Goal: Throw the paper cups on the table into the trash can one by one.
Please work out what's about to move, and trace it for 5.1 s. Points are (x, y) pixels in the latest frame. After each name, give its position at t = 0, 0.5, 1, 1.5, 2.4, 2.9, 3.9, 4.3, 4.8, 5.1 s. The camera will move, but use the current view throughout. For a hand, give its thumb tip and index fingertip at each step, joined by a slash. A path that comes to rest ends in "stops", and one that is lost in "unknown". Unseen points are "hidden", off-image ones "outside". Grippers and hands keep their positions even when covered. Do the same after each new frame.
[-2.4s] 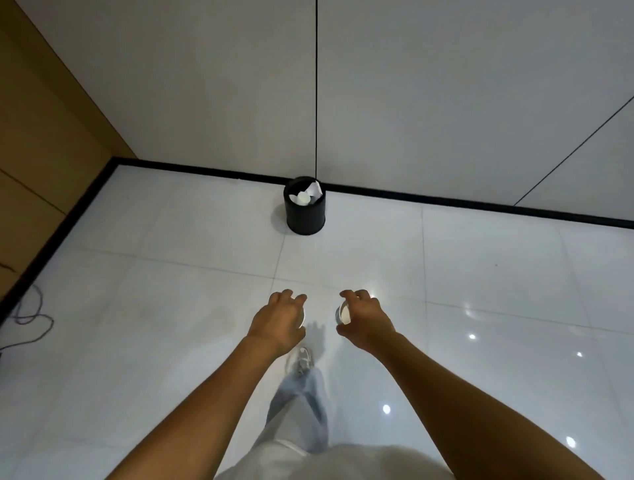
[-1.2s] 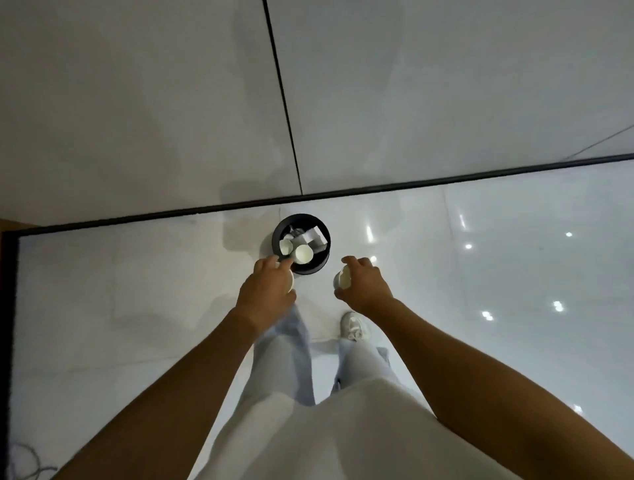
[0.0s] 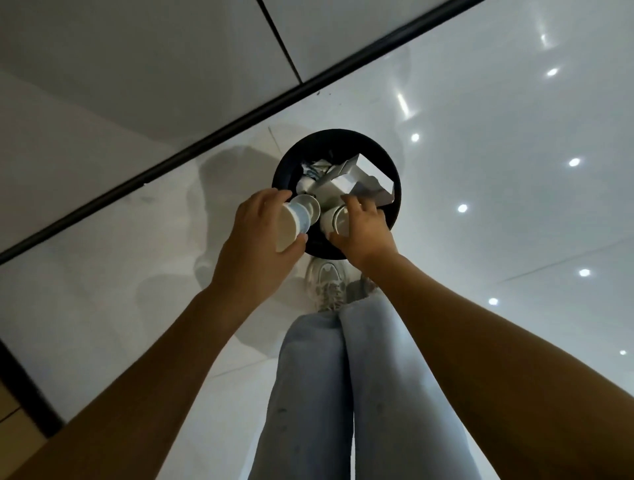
white and blue paper cup: (292, 223) (344, 214) (360, 230) hidden hidden hidden hidden hidden hidden hidden
white and blue paper cup: (337, 222) (358, 225) hidden hidden hidden hidden hidden hidden hidden hidden
left hand: (306, 236)/(287, 188) (352, 225)/(350, 178) (363, 240)/(370, 205) (406, 279)/(416, 227) unknown
right hand: (329, 232)/(344, 193) (358, 245)/(373, 204) (425, 240)/(449, 204) (491, 297)/(521, 254) unknown

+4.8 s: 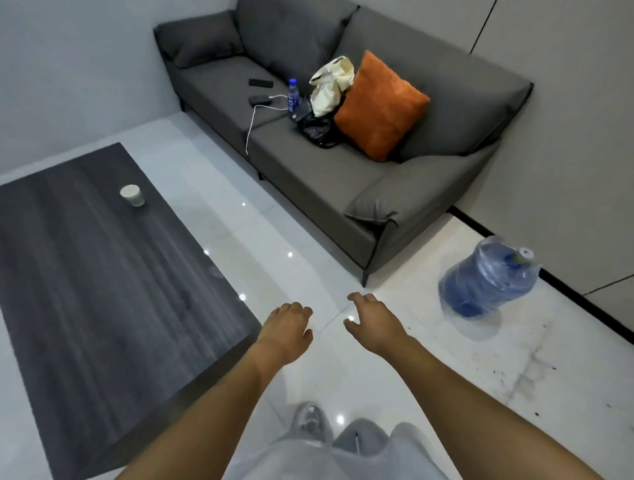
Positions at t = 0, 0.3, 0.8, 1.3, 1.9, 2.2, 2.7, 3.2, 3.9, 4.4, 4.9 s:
white and blue paper cup: (133, 195) (133, 195) (133, 195) (133, 195) (133, 195) (133, 195) (135, 200) (129, 191) (163, 199) (250, 260) (239, 403)
left hand: (310, 326)/(307, 312) (296, 248)/(292, 238) (253, 180)/(243, 176) (183, 146)/(174, 150) (123, 154)/(117, 162) (111, 175)/(105, 183) (133, 214)/(129, 223) (126, 199)/(118, 209) (183, 191)/(183, 205) (288, 251)/(289, 270) (279, 403)/(279, 430)
right hand: (346, 316)/(350, 294) (326, 239)/(325, 224) (273, 164)/(266, 156) (205, 128)/(197, 124) (125, 137)/(116, 137) (117, 163)/(107, 166) (138, 198)/(120, 201) (131, 181)/(115, 194) (167, 187)/(157, 207) (252, 249)/(250, 274) (234, 387)/(235, 420)

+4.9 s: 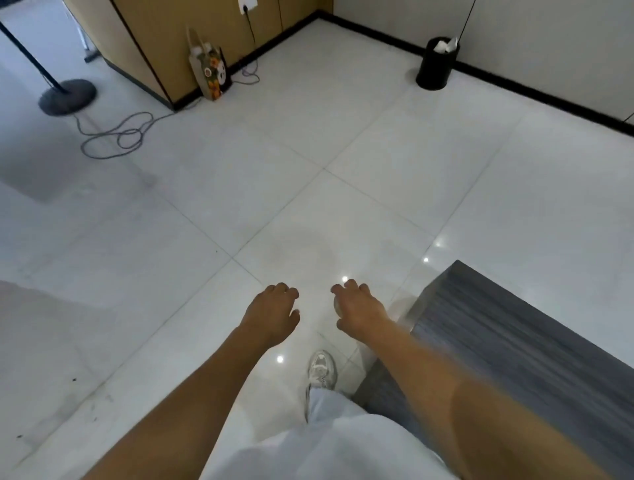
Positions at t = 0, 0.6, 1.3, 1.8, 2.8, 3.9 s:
white and blue paper cup: (338, 305) (382, 162) (428, 63) (457, 6) outside (456, 10)
left hand: (298, 304)/(297, 288) (344, 149)/(345, 144) (404, 48)/(405, 49) outside outside outside
right hand: (346, 315)/(337, 291) (385, 165)/(383, 150) (428, 62)/(429, 52) (457, 4)/outside outside (455, 3)/(465, 6)

